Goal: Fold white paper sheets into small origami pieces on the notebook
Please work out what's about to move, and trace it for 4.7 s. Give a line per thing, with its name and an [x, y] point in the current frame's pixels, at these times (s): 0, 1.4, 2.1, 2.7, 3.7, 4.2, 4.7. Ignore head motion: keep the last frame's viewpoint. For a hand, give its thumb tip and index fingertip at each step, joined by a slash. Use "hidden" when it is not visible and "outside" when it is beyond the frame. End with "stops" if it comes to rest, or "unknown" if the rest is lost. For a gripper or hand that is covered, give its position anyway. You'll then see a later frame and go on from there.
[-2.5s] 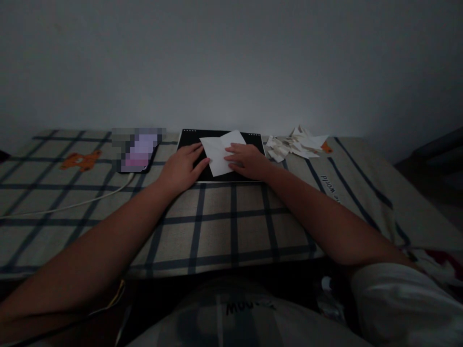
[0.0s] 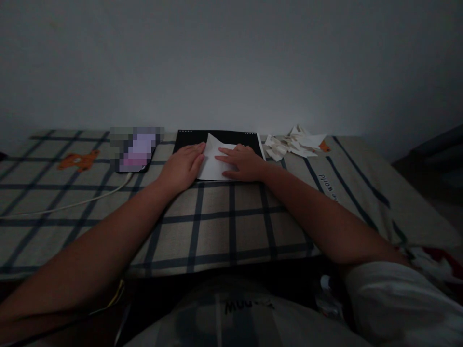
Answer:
left hand: [203, 156]/[207, 146] [216, 169]/[221, 156] [216, 171]/[217, 156] [217, 172]/[219, 157] stops
right hand: [219, 176]/[214, 158] [229, 165]/[220, 159] [229, 166]/[222, 163] [229, 166]/[221, 161] [230, 166]/[222, 161] [230, 165]/[221, 161] [230, 163]/[217, 143]

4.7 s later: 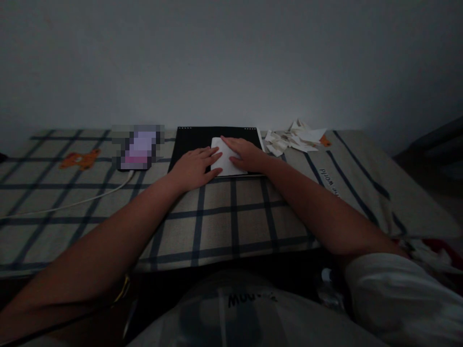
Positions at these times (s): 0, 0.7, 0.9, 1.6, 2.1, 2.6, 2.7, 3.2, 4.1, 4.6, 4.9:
left hand: [220, 170]/[220, 152] [221, 170]/[221, 154] [221, 170]/[221, 154] [222, 173]/[220, 155] [223, 172]/[223, 156] [219, 165]/[220, 153] [219, 166]/[217, 150] [217, 158]/[218, 150] [217, 161]/[218, 149] [217, 160]/[216, 142] [214, 158]/[215, 148]
right hand: [230, 159]/[217, 140] [228, 159]/[216, 135] [230, 158]/[218, 134] [230, 157]/[219, 131] [229, 158]/[215, 149] [230, 157]/[215, 148] [230, 157]/[214, 148] [225, 158]/[215, 150] [219, 167]/[214, 150] stops

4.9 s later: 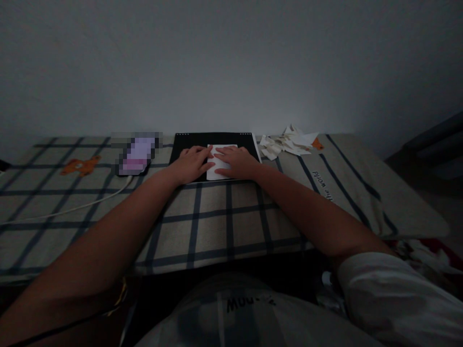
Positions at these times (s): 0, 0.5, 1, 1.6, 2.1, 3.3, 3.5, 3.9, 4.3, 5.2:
left hand: [211, 162]/[213, 153] [208, 154]/[209, 154] [208, 161]/[212, 151] [210, 169]/[212, 152] [210, 179]/[214, 152] [209, 155]/[211, 152] [209, 156]/[210, 156] [210, 155]/[210, 155] [210, 155]/[209, 156] [207, 147]/[208, 146]

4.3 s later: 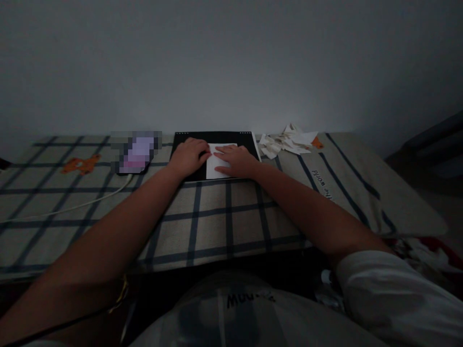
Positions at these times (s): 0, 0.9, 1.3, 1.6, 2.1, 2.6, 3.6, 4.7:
left hand: [209, 154]/[209, 155] [207, 145]/[207, 145] [208, 149]/[209, 145] [208, 153]/[209, 146] [209, 171]/[211, 148] [210, 179]/[213, 147] [210, 156]/[210, 150] [214, 170]/[217, 154]

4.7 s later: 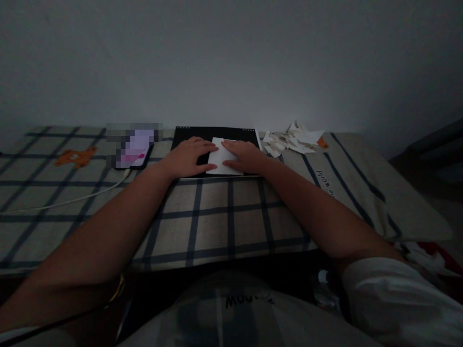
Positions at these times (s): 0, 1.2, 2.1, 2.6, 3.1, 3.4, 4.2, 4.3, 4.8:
white paper sheet: [224, 157] [224, 157] [222, 163] [221, 163] [221, 161] [223, 159] [221, 154] [221, 154] [221, 167]
left hand: [216, 167]/[218, 150] [214, 168]/[218, 152] [216, 167]/[218, 155] [218, 170]/[220, 151] [214, 160]/[216, 144] [211, 152]/[213, 140] [212, 142]/[206, 149] [211, 142]/[207, 149] [218, 152]/[215, 156]
right hand: [222, 164]/[219, 146] [227, 161]/[222, 144] [228, 161]/[222, 143] [226, 162]/[223, 148] [225, 159]/[226, 152] [227, 151]/[227, 150] [228, 148]/[228, 150] [228, 148]/[229, 151] [228, 157]/[228, 160]

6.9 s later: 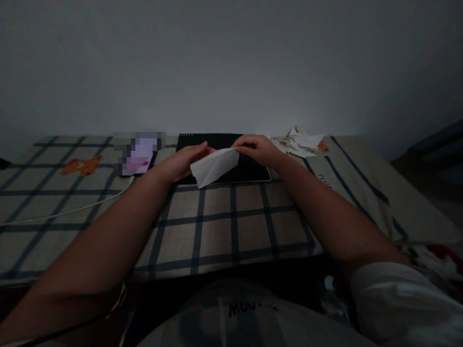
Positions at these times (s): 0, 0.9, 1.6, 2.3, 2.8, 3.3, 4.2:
white paper sheet: [215, 166] [224, 158] [238, 168] [228, 164] [225, 165] stops
left hand: [216, 145]/[220, 157] [217, 152]/[216, 140] [226, 171]/[230, 159] [221, 169]/[221, 157] stops
right hand: [233, 150]/[229, 151] [236, 147]/[232, 134] [240, 154]/[237, 141] [234, 148]/[229, 137] [229, 161]/[226, 154] [226, 166]/[220, 156] [227, 166]/[220, 157]

